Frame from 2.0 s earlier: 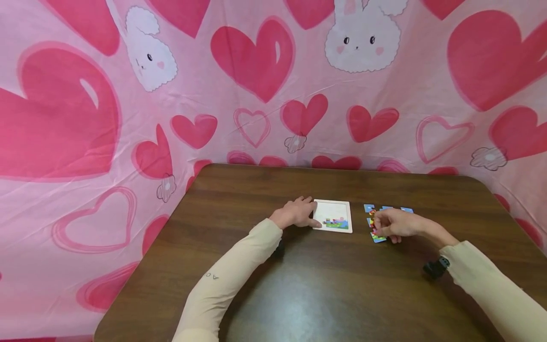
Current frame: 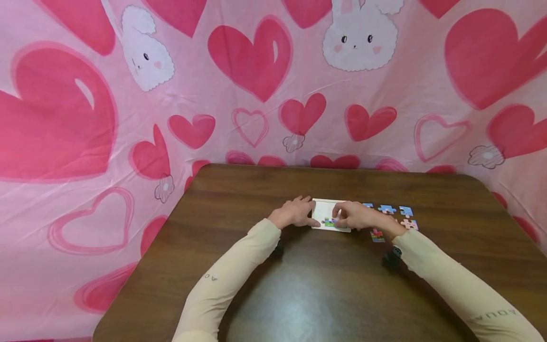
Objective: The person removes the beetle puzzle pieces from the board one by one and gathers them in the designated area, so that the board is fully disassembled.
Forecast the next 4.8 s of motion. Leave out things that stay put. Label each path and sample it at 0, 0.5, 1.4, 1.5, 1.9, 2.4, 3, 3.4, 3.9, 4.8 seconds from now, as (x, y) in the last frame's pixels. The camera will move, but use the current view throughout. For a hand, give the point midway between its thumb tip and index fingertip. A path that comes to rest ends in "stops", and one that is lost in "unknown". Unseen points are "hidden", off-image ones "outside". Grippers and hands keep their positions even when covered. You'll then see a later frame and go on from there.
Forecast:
green grass puzzle piece: (329, 223) (329, 223) (332, 220) (334, 218) (342, 221) (360, 223) (380, 230) (388, 233) (396, 239) (398, 240)
right hand: (336, 224) (336, 225) (337, 219) (339, 218) (350, 221) (366, 224) (384, 229) (392, 232) (400, 238) (393, 232)

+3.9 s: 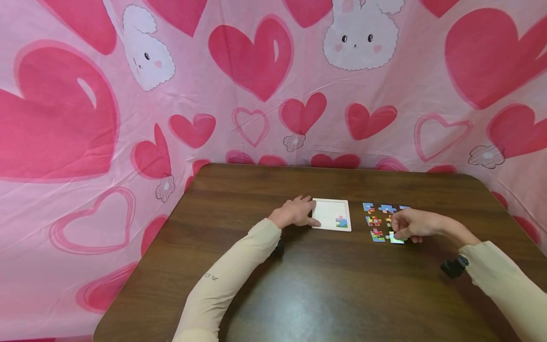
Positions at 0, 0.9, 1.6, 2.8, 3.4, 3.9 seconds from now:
right hand: (400, 237) (393, 231) (369, 219) (346, 227) (346, 222) (348, 220)

